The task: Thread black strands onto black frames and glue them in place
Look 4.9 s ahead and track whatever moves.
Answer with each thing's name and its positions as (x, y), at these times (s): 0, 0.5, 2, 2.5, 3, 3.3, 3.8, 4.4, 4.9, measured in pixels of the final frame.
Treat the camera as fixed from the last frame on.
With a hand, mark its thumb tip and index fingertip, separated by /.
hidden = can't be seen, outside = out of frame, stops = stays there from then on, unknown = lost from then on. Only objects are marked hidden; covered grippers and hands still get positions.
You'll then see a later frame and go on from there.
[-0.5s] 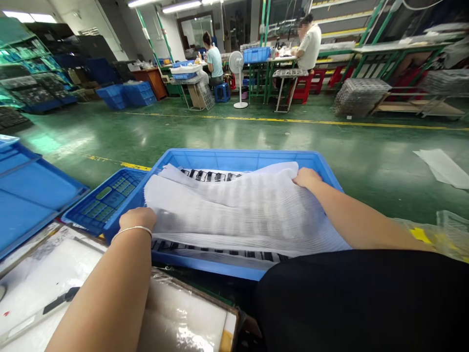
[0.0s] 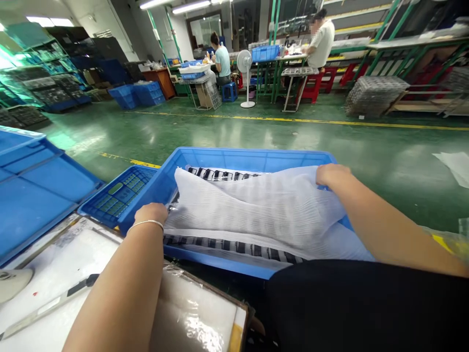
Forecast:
white foam sheet: (256, 210) (259, 211) (245, 212) (245, 210) (243, 209) (250, 208) (248, 203) stops
right hand: (313, 175)/(318, 174) (238, 180)/(239, 176) (219, 180)/(222, 177) (221, 175)/(225, 172) (223, 167)/(228, 165) (220, 170)/(223, 165) (194, 205)/(192, 194) (178, 235)/(172, 223) (171, 236)/(162, 233)

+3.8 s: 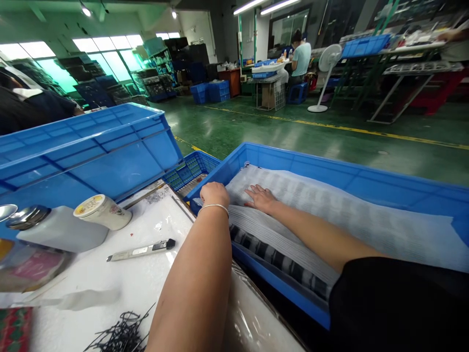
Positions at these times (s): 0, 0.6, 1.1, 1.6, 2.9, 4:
white foam sheet: (311, 223) (316, 224) (315, 224) (318, 222) (287, 225) (307, 230)
left hand: (219, 194)/(219, 193) (220, 195)/(220, 193) (221, 197)/(221, 193) (226, 201)/(224, 194) (233, 225)/(230, 217) (238, 230)/(236, 220)
right hand: (246, 203)/(246, 191) (227, 228)/(223, 214) (222, 227)/(214, 220) (225, 222)/(216, 219) (418, 223)/(427, 219) (369, 331)/(369, 340)

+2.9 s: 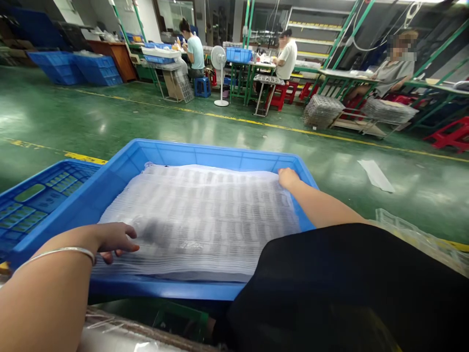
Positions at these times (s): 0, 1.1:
right hand: (277, 181)/(280, 177) (255, 274)/(257, 280)

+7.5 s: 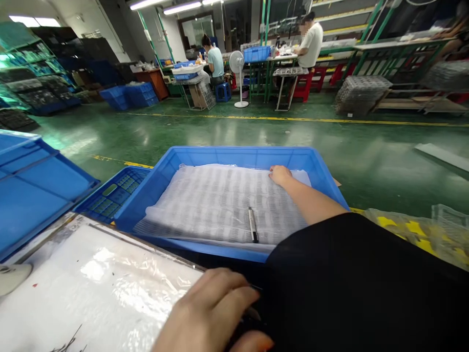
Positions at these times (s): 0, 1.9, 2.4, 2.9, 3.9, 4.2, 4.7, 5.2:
white foam sheet: (231, 203) (234, 201) (236, 200) stops
left hand: (273, 326)/(267, 291) (255, 279)/(257, 275) unknown
right hand: (269, 175)/(271, 172) (253, 186)/(253, 176) stops

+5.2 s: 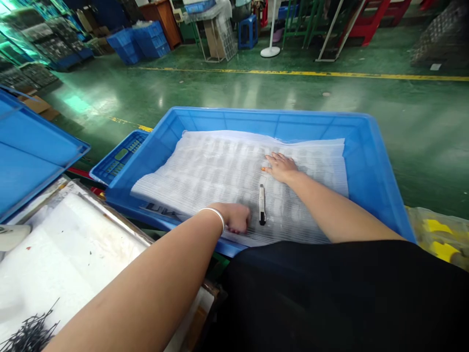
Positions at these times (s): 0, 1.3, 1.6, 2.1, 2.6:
right hand: (263, 167)/(266, 156) (278, 149)/(279, 149) (260, 150)/(260, 144) (209, 158)/(207, 148) (221, 144)/(220, 139)

